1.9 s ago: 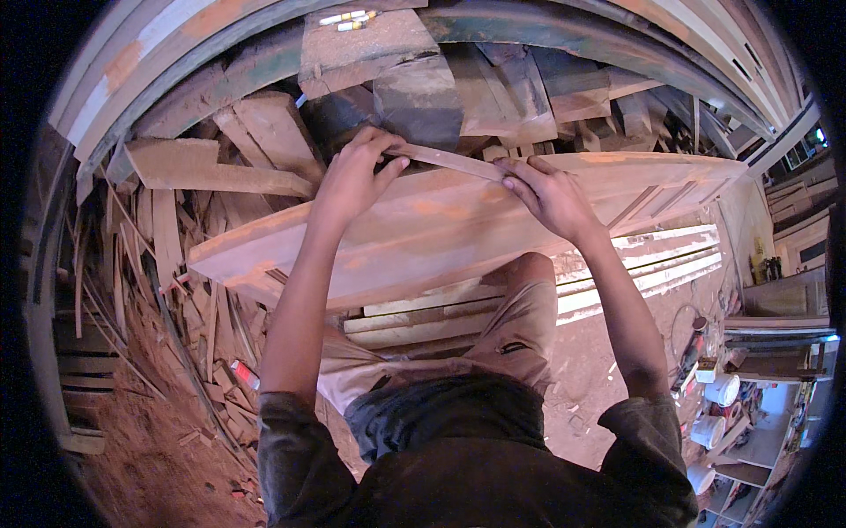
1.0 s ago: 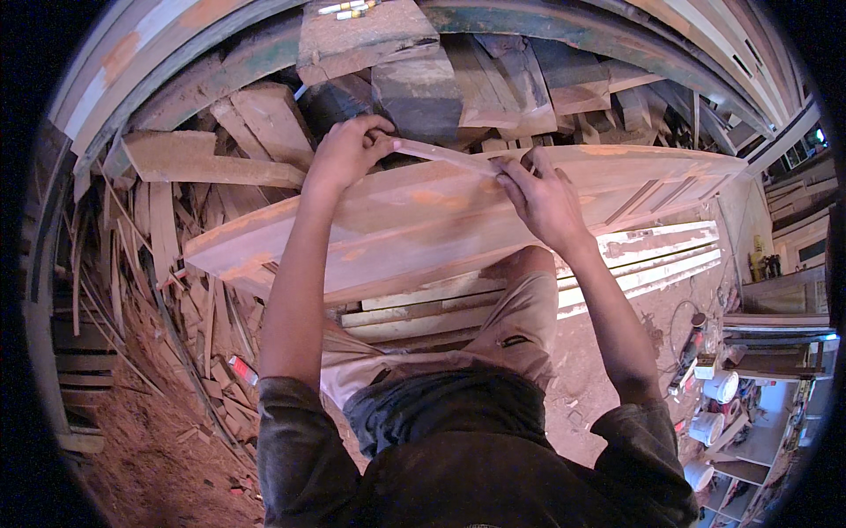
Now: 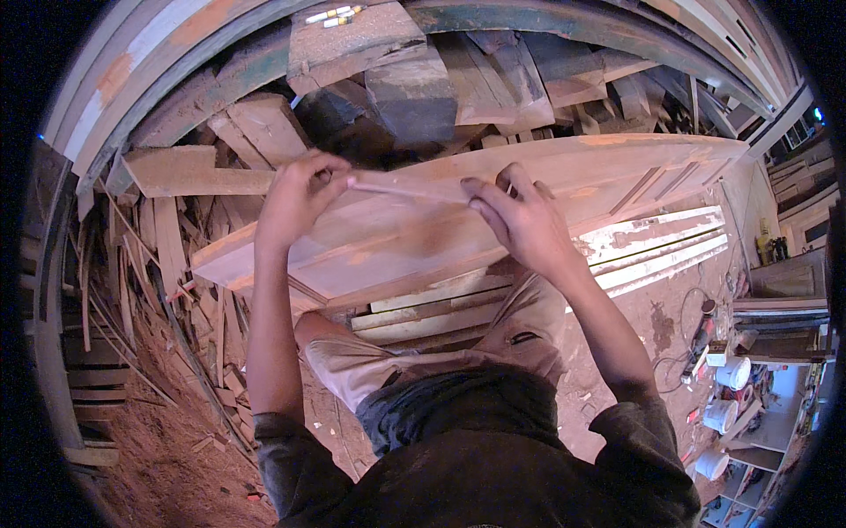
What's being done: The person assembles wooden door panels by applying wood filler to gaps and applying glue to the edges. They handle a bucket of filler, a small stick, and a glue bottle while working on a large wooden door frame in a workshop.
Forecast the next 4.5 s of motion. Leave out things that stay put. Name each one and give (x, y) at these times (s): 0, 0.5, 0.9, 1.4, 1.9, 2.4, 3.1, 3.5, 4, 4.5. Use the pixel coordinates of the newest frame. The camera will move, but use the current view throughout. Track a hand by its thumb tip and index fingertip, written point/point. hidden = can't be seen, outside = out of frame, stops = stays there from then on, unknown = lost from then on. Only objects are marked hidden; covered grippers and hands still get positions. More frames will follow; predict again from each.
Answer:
thin flat stick: (412, 189) (445, 152) (451, 152) (446, 157) (433, 172) (479, 244) hidden hidden hidden hidden
left hand: (356, 178)/(346, 166) (399, 145)/(384, 135) (400, 146)/(385, 142) (394, 153)/(379, 147) (378, 169)/(361, 161) (315, 292)/(298, 242) outside unknown
right hand: (483, 206)/(477, 185) (511, 170)/(507, 155) (513, 170)/(510, 156) (508, 175)/(506, 161) (496, 188)/(492, 172) (517, 277)/(520, 257) unknown

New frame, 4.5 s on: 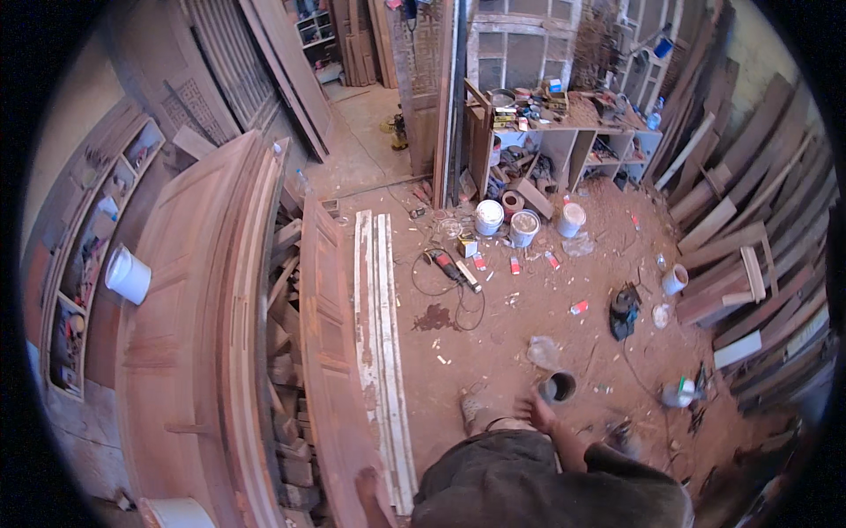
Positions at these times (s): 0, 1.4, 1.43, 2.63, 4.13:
small white glue bottle: (278, 148) (278, 148) (278, 148) (304, 150) (305, 433)
left hand: (379, 466)/(385, 468) (374, 262)/(371, 270) (367, 265)/(364, 273) (357, 217)/(361, 226) (509, 424)/(507, 421)
right hand: (545, 389)/(532, 397) (458, 262)/(461, 266) (446, 260)/(450, 264) (318, 167)/(321, 168) (311, 423)/(313, 426)

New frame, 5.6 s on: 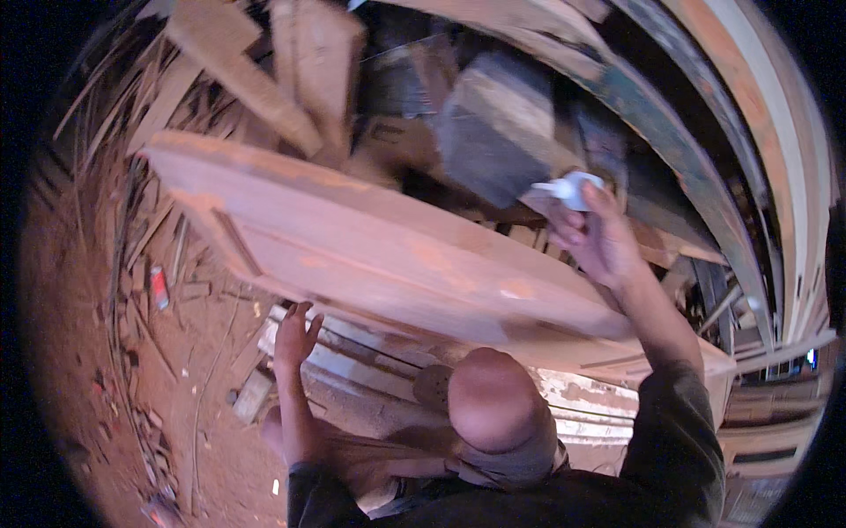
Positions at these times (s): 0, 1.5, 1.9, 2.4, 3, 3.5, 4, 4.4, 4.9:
small white glue bottle: (574, 190) (530, 216) (526, 219) (522, 218) (522, 216) (520, 214) (520, 211) stops
left hand: (319, 317)/(308, 304) (333, 322)/(323, 309) (334, 320)/(322, 307) (330, 331)/(317, 316) stops
right hand: (589, 183)/(564, 191) (528, 218)/(520, 216) (523, 224)/(517, 221) (521, 222)/(514, 221) (520, 220)/(514, 218) (516, 219)/(513, 221) (518, 216)/(512, 218) stops

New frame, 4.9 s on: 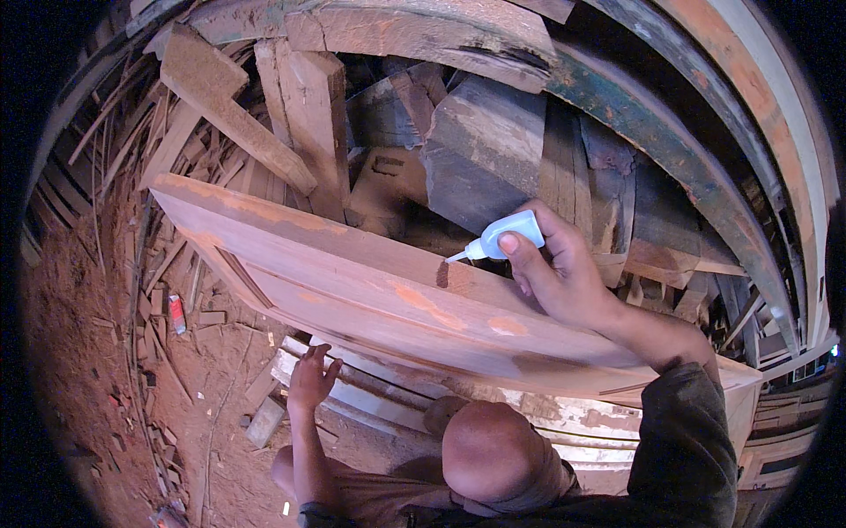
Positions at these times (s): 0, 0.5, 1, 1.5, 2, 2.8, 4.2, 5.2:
small white glue bottle: (508, 236) (514, 235) (515, 252) (512, 253) (513, 253) (513, 247) (513, 242) (513, 240)

